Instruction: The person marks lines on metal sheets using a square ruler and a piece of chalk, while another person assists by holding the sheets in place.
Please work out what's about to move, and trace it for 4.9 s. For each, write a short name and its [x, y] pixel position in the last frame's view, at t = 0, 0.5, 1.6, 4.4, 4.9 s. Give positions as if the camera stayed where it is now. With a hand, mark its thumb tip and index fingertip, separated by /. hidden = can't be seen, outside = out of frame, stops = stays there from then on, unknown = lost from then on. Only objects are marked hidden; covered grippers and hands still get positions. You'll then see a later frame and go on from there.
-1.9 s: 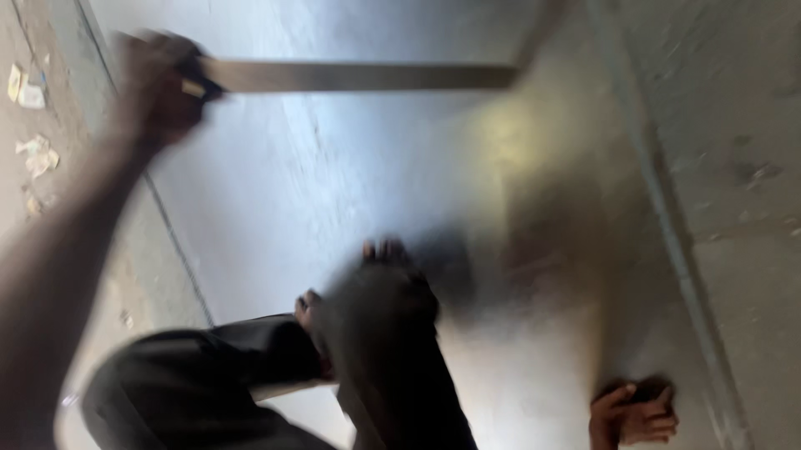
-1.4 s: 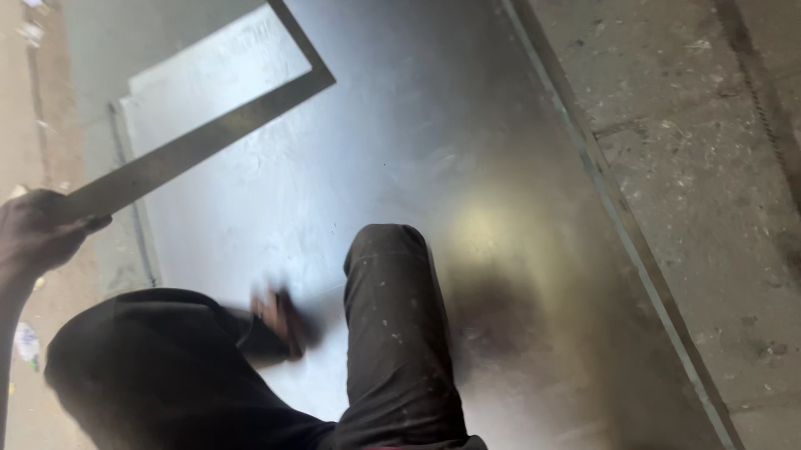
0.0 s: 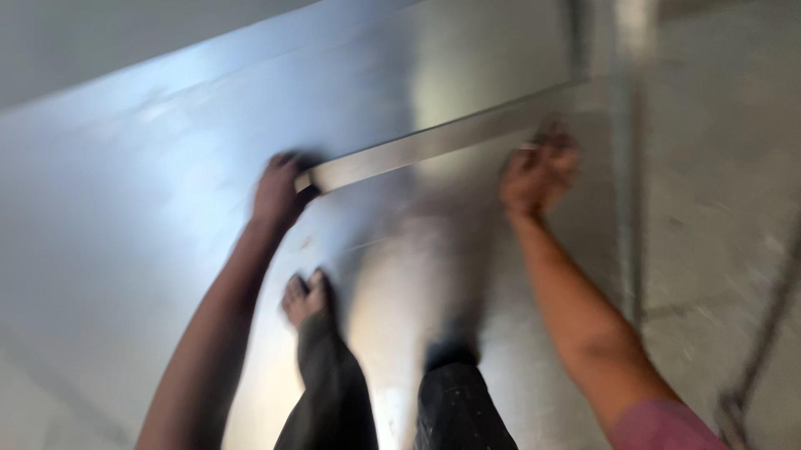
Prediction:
L-shaped steel square ruler: [451, 138] [463, 127] [102, 187] outside outside
left hand: [319, 189]/[311, 162] [321, 186]/[311, 163] outside outside outside
right hand: [526, 147]/[556, 122] [528, 139]/[559, 113] [256, 243]/[256, 202] [290, 317]/[287, 290] outside

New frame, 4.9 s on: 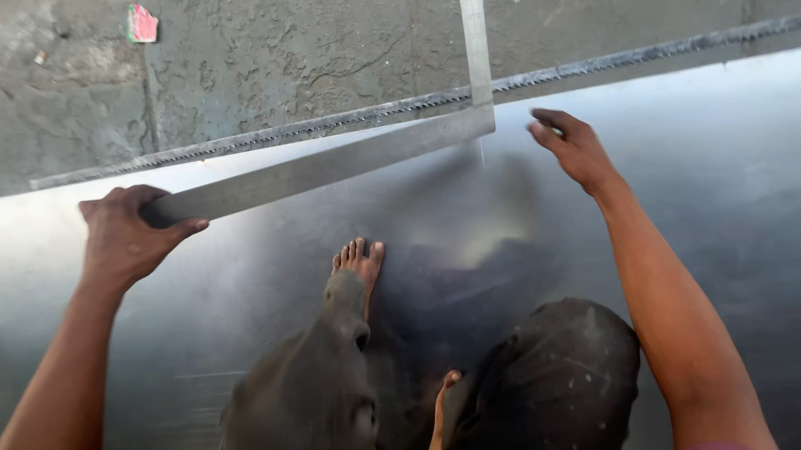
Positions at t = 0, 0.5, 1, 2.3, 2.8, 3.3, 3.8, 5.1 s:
L-shaped steel square ruler: [350, 160] [328, 190] [215, 207] [254, 206] [252, 234] [255, 210] [198, 255] [293, 430]
left hand: [208, 228]/[165, 205] [230, 226]/[229, 206] [193, 225]/[162, 209] [208, 222]/[189, 206] [200, 244]/[183, 228] [201, 225]/[182, 207] [188, 279]/[161, 264] [248, 446]/[238, 423]
right hand: [536, 132]/[540, 116] [439, 146]/[455, 124] [325, 173]/[329, 143] [482, 172]/[503, 160] [496, 203]/[519, 187] [497, 197]/[513, 177] [472, 237]/[492, 218] outside

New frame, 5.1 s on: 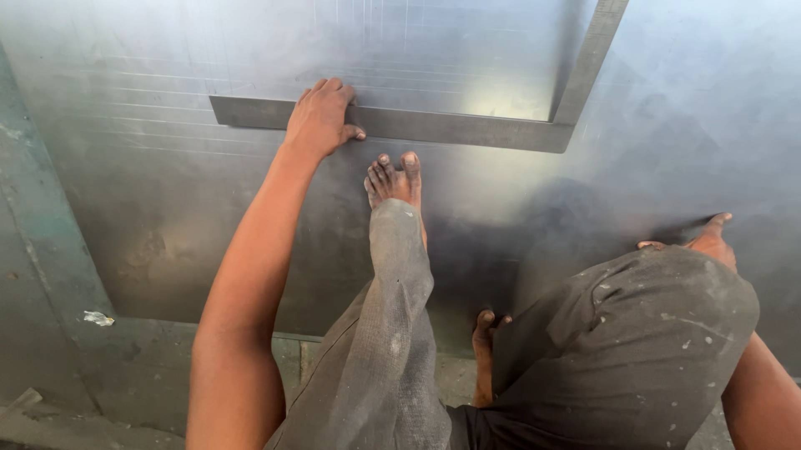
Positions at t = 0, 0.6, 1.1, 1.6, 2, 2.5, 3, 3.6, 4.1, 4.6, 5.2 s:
L-shaped steel square ruler: [425, 127] [427, 126] [420, 125] [417, 122] [587, 107] [602, 98] [610, 95] [604, 92] [561, 47] outside outside
left hand: [361, 138]/[349, 103] [364, 135]/[352, 103] [361, 135]/[349, 97] [362, 129]/[344, 90] [481, 131]/[471, 92] [495, 108]/[487, 71] [498, 109]/[494, 70] [496, 107]/[490, 67] [451, 68]/[434, 35] outside outside
right hand: [634, 248]/[732, 219] [636, 249]/[733, 219] [642, 242]/[741, 211] [633, 237]/[730, 207] [628, 233]/[721, 204] [632, 236]/[732, 207] [635, 234]/[730, 204] [636, 231]/[734, 199] [691, 262]/[690, 257] outside outside

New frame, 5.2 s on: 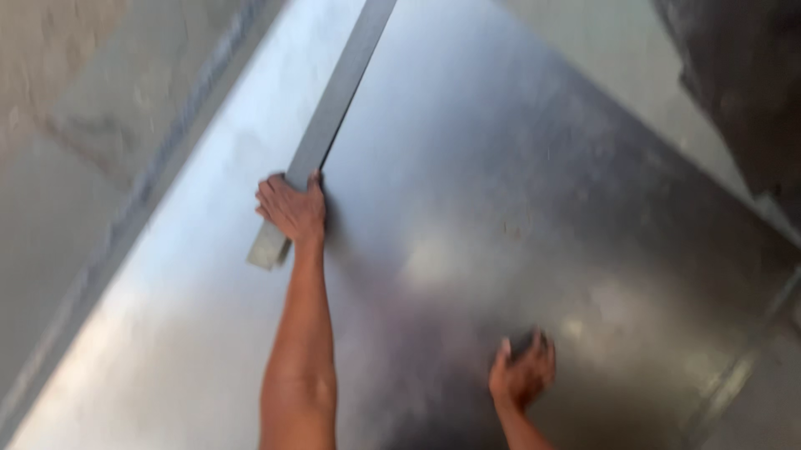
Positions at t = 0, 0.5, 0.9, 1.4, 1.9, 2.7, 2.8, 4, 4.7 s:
L-shaped steel square ruler: [338, 94] [342, 122] [338, 91] [349, 89] [329, 85] [290, 58] [291, 61] [299, 71] [295, 70]
left hand: [318, 174]/[284, 180] [329, 171]/[296, 187] [332, 168]/[301, 181] [331, 174]/[304, 186] [332, 136]/[297, 147] [278, 91]/[237, 96] [280, 98]/[241, 103] [283, 114]/[247, 115] [280, 108]/[245, 110]
right hand: [504, 342]/[540, 330] [448, 113]/[466, 93] outside outside outside outside outside outside outside

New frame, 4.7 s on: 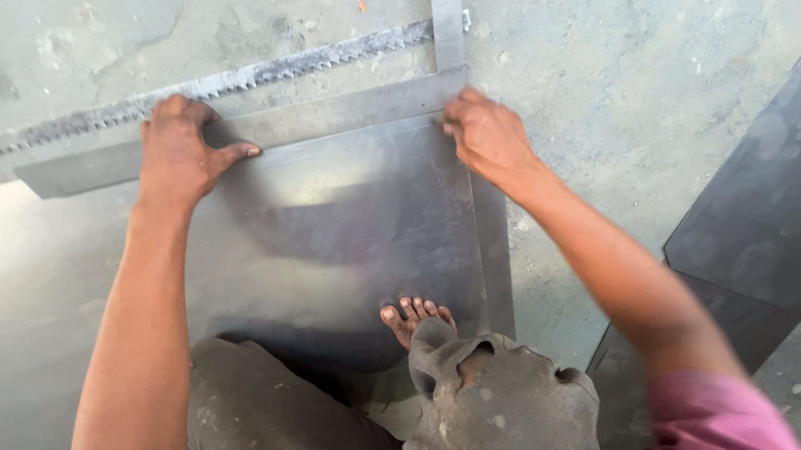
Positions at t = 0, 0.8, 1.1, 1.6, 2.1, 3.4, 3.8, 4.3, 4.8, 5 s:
L-shaped steel square ruler: [307, 121] [298, 190] [299, 189] [297, 185] [280, 184] [227, 342] [363, 344] [368, 330] stops
small yellow chalk marker: [442, 119] [465, 113] [439, 102] [446, 148] [463, 164] [639, 404] [562, 375] [510, 348] [503, 345] [493, 346]
left hand: [256, 155]/[215, 121] [248, 191]/[212, 201] [248, 189]/[215, 201] [246, 184]/[213, 193] [223, 196]/[193, 196] [241, 368]/[207, 381] [340, 367]/[309, 353] [343, 359]/[313, 337] stops
right hand: [452, 141]/[460, 147] [470, 133]/[475, 111] [445, 124]/[443, 94] [444, 140]/[440, 112] [473, 191]/[473, 163] [638, 416]/[631, 385] [567, 380]/[558, 365] [512, 356]/[507, 346] [497, 347]/[498, 340] [488, 347]/[490, 341]

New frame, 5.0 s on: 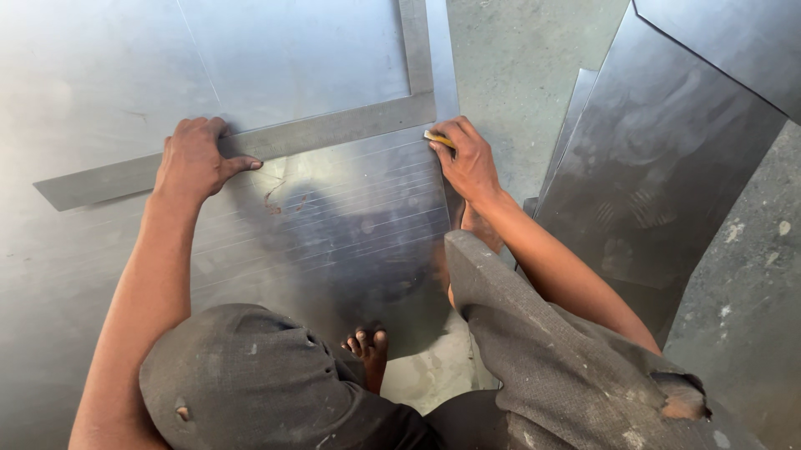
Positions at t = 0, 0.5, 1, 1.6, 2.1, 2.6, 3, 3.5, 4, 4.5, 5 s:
L-shaped steel square ruler: [288, 139] [289, 143] [286, 143] [291, 144] [287, 144] [291, 143] [290, 143] [306, 210] [325, 224] [317, 230] [312, 236]
small yellow chalk marker: [439, 139] [423, 140] [415, 136] [416, 138] [410, 142] [404, 146] [397, 145] [513, 210] [506, 247] [469, 241] [446, 231]
left hand: [261, 167]/[226, 137] [261, 171]/[228, 138] [261, 170]/[228, 141] [263, 174]/[230, 144] [263, 174]/[230, 140] [262, 174]/[228, 141] [262, 174]/[228, 144] [278, 236]/[254, 211] [286, 251]/[263, 221] [283, 259]/[256, 227] [279, 265]/[251, 235]
right hand: [433, 142]/[435, 131] [418, 144]/[419, 136] [419, 139]/[420, 135] [421, 142]/[423, 140] [436, 201]/[433, 199] [397, 151]/[397, 140] [409, 160]/[411, 160] [505, 216]/[505, 203] [507, 251]/[502, 238] [472, 244]/[468, 234] [443, 234]/[443, 226]

